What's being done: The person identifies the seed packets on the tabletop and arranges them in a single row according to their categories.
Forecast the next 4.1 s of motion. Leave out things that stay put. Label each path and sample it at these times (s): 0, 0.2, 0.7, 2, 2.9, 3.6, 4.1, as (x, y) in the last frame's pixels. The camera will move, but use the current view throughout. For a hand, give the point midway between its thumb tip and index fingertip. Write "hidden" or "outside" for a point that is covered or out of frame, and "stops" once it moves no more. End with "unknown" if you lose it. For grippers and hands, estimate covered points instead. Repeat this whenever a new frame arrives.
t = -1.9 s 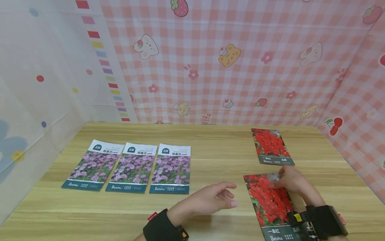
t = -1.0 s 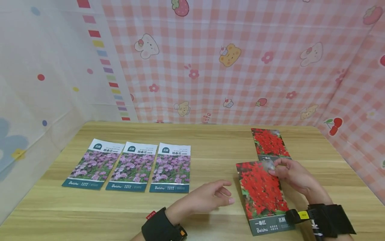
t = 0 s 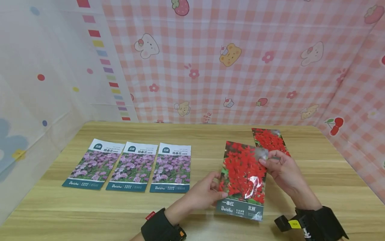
red flower seed packet: (243, 179) (240, 177) (232, 166) (218, 159) (214, 166) stops
left hand: (224, 184) (223, 185) (216, 176) (204, 165) (201, 166) (202, 169) (202, 171)
right hand: (259, 157) (258, 157) (246, 160) (232, 170) (231, 172) (231, 176) (229, 176)

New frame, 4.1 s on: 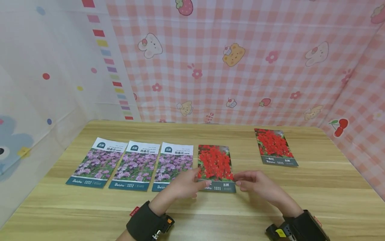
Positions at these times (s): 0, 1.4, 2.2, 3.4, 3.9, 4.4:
left hand: (204, 171) (211, 197) (215, 187) (223, 180) (226, 180) (234, 179)
right hand: (232, 176) (229, 178) (232, 176) (277, 146) (285, 146) unknown

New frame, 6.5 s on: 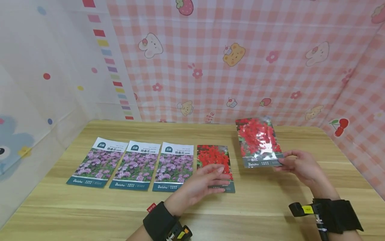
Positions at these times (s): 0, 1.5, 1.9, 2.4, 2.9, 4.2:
red flower seed packet: (259, 142) (233, 151) (238, 154) (244, 154) (251, 160) (251, 168)
left hand: (222, 166) (213, 162) (216, 163) (224, 164) (231, 170) (235, 177)
right hand: (274, 156) (248, 173) (253, 173) (259, 173) (265, 177) (266, 181)

